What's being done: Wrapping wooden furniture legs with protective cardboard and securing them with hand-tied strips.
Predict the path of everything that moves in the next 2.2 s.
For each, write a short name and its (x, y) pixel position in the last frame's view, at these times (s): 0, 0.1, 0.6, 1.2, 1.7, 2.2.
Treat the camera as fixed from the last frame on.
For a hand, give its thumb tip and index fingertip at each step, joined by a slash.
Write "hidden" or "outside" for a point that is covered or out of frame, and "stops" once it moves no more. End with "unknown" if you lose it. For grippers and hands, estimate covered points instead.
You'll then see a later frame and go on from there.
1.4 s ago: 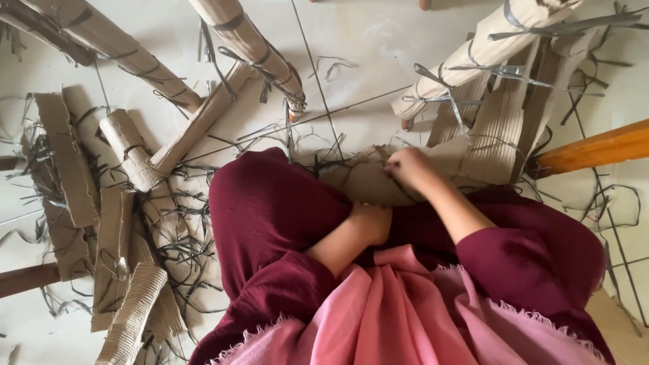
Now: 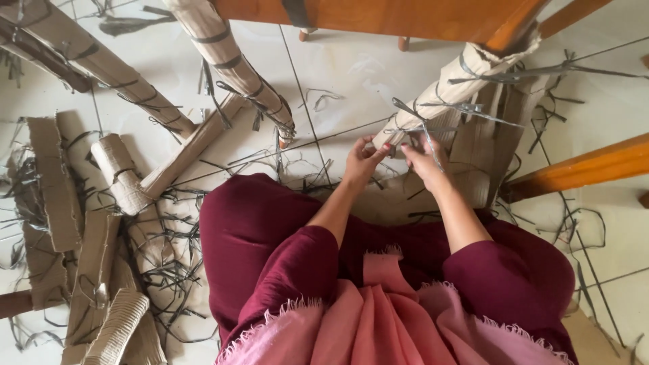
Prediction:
left hand: (388, 146)/(379, 136) (388, 147)/(378, 140) (389, 150)/(383, 145) (375, 159)/(355, 148) (383, 157)/(382, 138) (383, 163)/(382, 133)
right hand: (400, 142)/(406, 134) (397, 146)/(405, 135) (400, 148)/(414, 148) (416, 147)/(424, 153) (398, 153)/(402, 148) (401, 144)/(405, 148)

